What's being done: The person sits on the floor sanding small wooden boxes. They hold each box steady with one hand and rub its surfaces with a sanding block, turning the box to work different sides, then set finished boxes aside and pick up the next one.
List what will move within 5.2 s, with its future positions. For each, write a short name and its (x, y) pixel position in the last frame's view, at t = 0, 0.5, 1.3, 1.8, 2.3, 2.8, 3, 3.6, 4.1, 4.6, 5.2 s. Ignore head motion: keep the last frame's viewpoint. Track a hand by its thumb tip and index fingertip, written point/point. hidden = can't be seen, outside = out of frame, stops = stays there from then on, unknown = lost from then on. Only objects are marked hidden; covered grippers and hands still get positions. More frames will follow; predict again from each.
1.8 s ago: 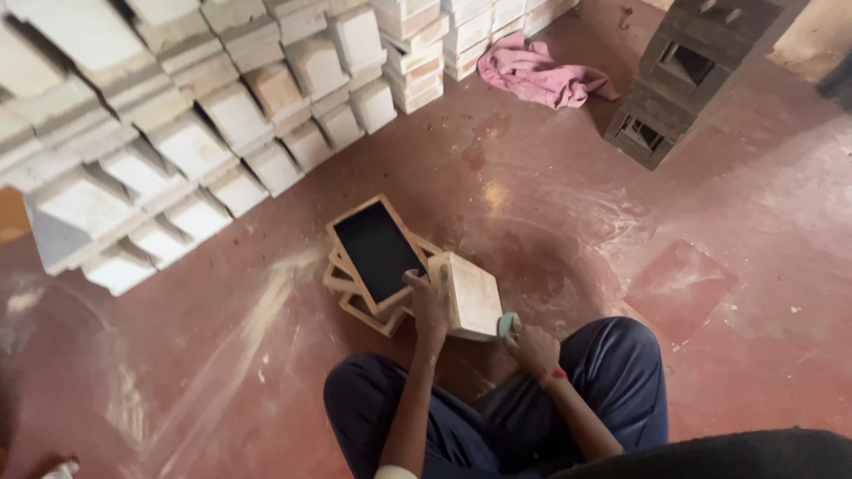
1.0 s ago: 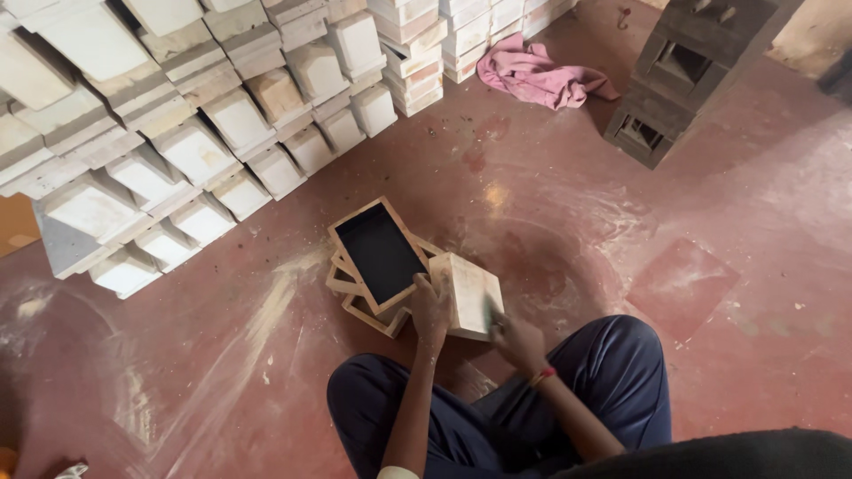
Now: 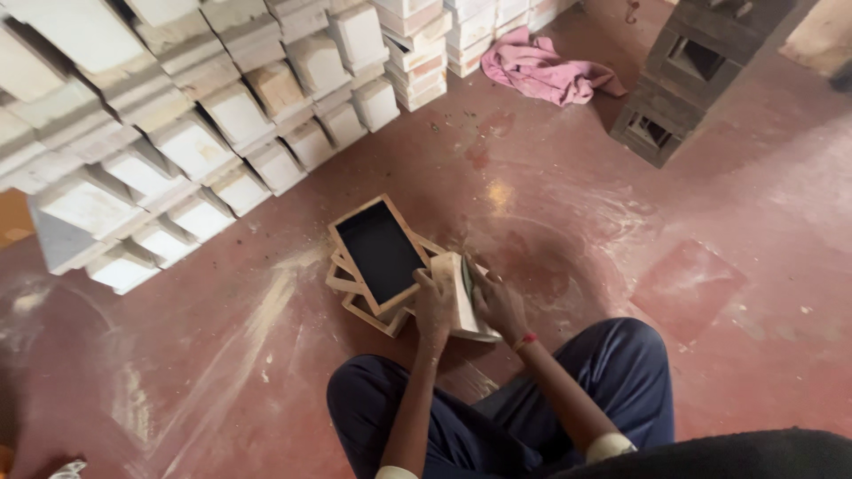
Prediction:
small pale wooden box: (461, 298) (474, 287) (483, 293) (485, 291) (483, 289) (472, 288) (465, 286) (474, 283) (462, 284) (468, 286) (471, 286)
green sanding block: (469, 278) (479, 293) (515, 313) (519, 311) (511, 304) (510, 307) (502, 300) (489, 290) (494, 287) stops
left hand: (450, 276)/(430, 274) (460, 273)/(430, 269) (466, 273)/(443, 267) (466, 271)/(446, 267) (463, 268)/(436, 261) (450, 268)/(430, 263) (449, 263)/(414, 254) (457, 272)/(429, 253) (442, 264)/(415, 259) stops
right hand: (475, 290)/(471, 256) (486, 304)/(489, 289) (517, 312)/(516, 308) (524, 316)/(522, 295) (513, 302)/(512, 296) (516, 308)/(513, 302) (494, 306)/(501, 314) (507, 308)/(495, 293) (498, 301)/(493, 292) (508, 300)/(500, 289) (511, 303)/(497, 290)

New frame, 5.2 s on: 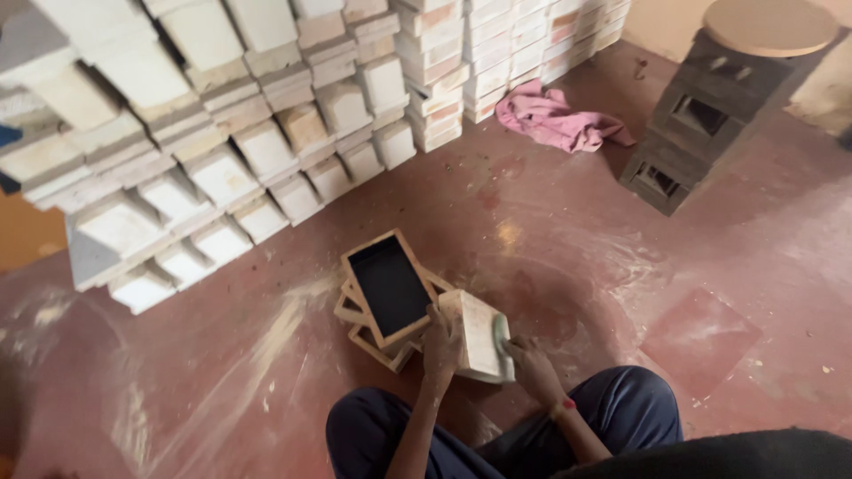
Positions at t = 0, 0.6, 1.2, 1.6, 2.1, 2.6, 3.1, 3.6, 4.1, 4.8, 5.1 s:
small pale wooden box: (477, 337) (477, 331) (489, 334) (489, 329) (489, 328) (488, 329) (494, 323) (504, 315) (507, 315) stops
green sanding block: (502, 335) (494, 343) (511, 334) (495, 317) (499, 317) (500, 303) (522, 322) (525, 340) (522, 309) (551, 310) (535, 314)
left hand: (459, 316)/(430, 304) (463, 308)/(437, 300) (471, 312)/(447, 305) (474, 307)/(450, 300) (476, 306)/(450, 296) (470, 305)/(443, 298) (476, 299)/(451, 285) (488, 293)/(457, 283) (495, 299)/(471, 283) (496, 303)/(466, 291) (494, 295)/(466, 284)
right hand: (515, 357)/(502, 342) (507, 370)/(498, 338) (526, 357)/(508, 337) (517, 343)/(497, 325) (521, 343)/(504, 333) (515, 325)/(504, 316) (518, 326)/(515, 325) (528, 359)/(524, 354) (525, 322)/(526, 322) (547, 327)/(540, 318) (541, 338)/(531, 327)

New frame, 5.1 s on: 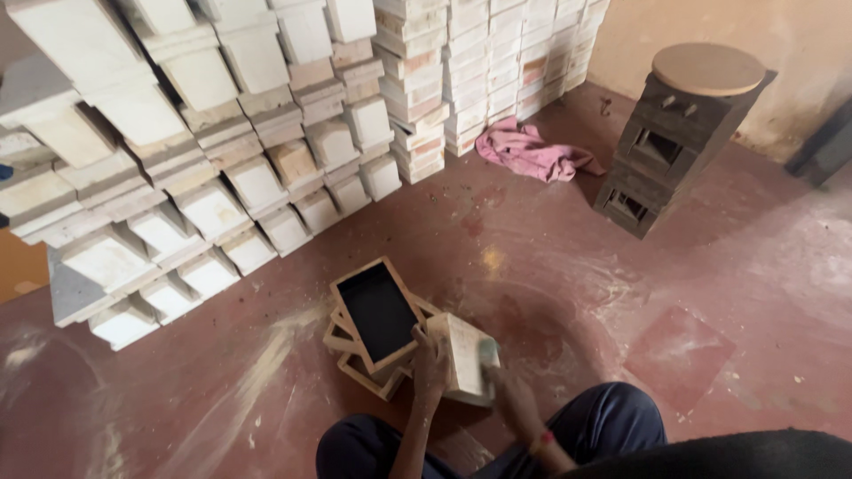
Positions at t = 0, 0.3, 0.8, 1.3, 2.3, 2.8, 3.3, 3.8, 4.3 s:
green sanding block: (487, 355) (474, 366) (483, 372) (483, 368) (482, 364) (479, 358) (488, 366) (502, 375) (500, 368)
right hand: (493, 382)/(484, 370) (492, 401)/(480, 382) (501, 399)/(491, 390) (501, 389)/(492, 380) (491, 378)/(490, 379) (492, 380)/(485, 373) (499, 379)/(496, 380) (497, 372)/(499, 378) (499, 369)/(501, 365)

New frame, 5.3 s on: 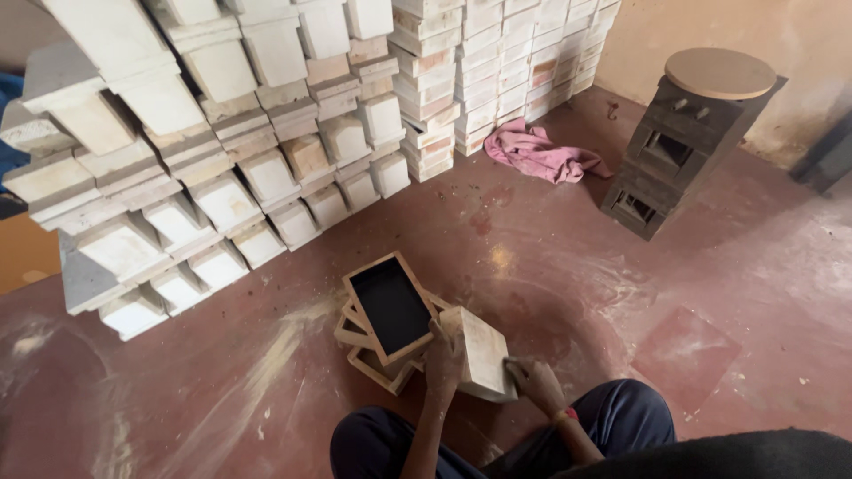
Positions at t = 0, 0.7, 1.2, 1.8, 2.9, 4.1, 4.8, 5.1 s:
green sanding block: (511, 370) (494, 372) (503, 375) (512, 363) (526, 352) (531, 336) (497, 334) (519, 348)
left hand: (462, 333)/(429, 318) (460, 330)/(426, 316) (457, 331)/(422, 317) (457, 335)/(424, 325) (494, 365)/(472, 315) (466, 352)/(475, 314) (468, 352)/(471, 316) (466, 361)/(479, 322)
right hand: (506, 365)/(503, 360) (494, 368)/(496, 376) (502, 377)/(500, 375) (512, 384)/(508, 381) (531, 357)/(525, 342) (534, 351)/(525, 337) (509, 365)/(500, 348) (520, 347)/(513, 339)

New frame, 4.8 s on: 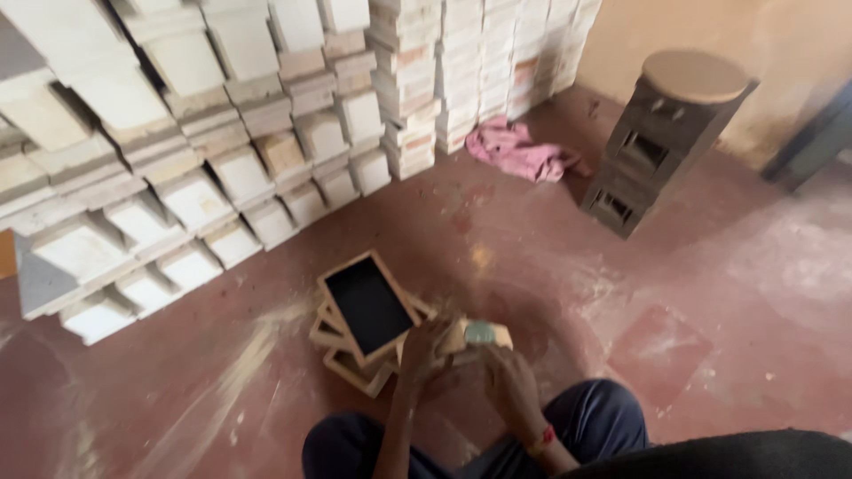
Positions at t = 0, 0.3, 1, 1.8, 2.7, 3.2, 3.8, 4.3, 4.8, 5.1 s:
green sanding block: (479, 334) (501, 348) (483, 328) (519, 349) (495, 327) (487, 333) (496, 328) (493, 328) (510, 362) (518, 356)
left hand: (451, 352)/(454, 316) (449, 361)/(462, 323) (461, 353)/(462, 316) (486, 361)/(475, 321) (471, 356)/(454, 321) (473, 355)/(455, 321) (480, 357)/(463, 325) (470, 365)/(463, 325) (480, 352)/(459, 309) (472, 340)/(443, 309)
right hand: (491, 365)/(482, 348) (502, 347)/(495, 338) (502, 358)/(491, 343) (527, 369)/(515, 359) (509, 362)/(499, 346) (504, 373)/(496, 356) (514, 359)/(501, 340) (514, 361)/(503, 347) (526, 370)/(520, 359) (535, 369)/(529, 355)

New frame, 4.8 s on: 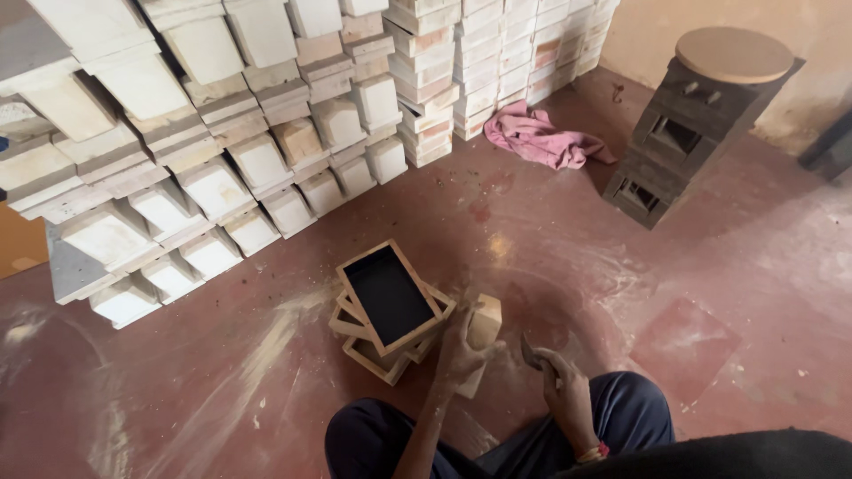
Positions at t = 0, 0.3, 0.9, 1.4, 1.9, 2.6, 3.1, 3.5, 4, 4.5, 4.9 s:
small pale wooden box: (481, 337) (501, 338) (500, 342) (490, 350) (484, 332) (493, 333) (489, 331) (488, 332) (483, 330) (476, 327) (475, 326)
green sanding block: (530, 354) (539, 349) (532, 351) (539, 347) (514, 351) (519, 354) (512, 350) (513, 358) (513, 348) (507, 336) (506, 321)
left hand: (500, 343)/(479, 300) (491, 332)/(461, 299) (510, 363)/(506, 310) (508, 361)/(480, 315) (500, 337)/(457, 307) (512, 340)/(470, 309) (507, 338)/(464, 307) (506, 338)/(463, 310) (501, 335)/(457, 307) (494, 333)/(449, 303) (495, 333)/(448, 303)
right hand: (546, 363)/(540, 351) (556, 362)/(551, 347) (543, 366)/(538, 355) (551, 354)/(545, 340) (520, 354)/(511, 340) (526, 359)/(516, 349) (526, 357)/(516, 348) (521, 365)/(512, 352) (523, 357)/(515, 343) (525, 355)/(517, 341) (521, 347)/(514, 336)

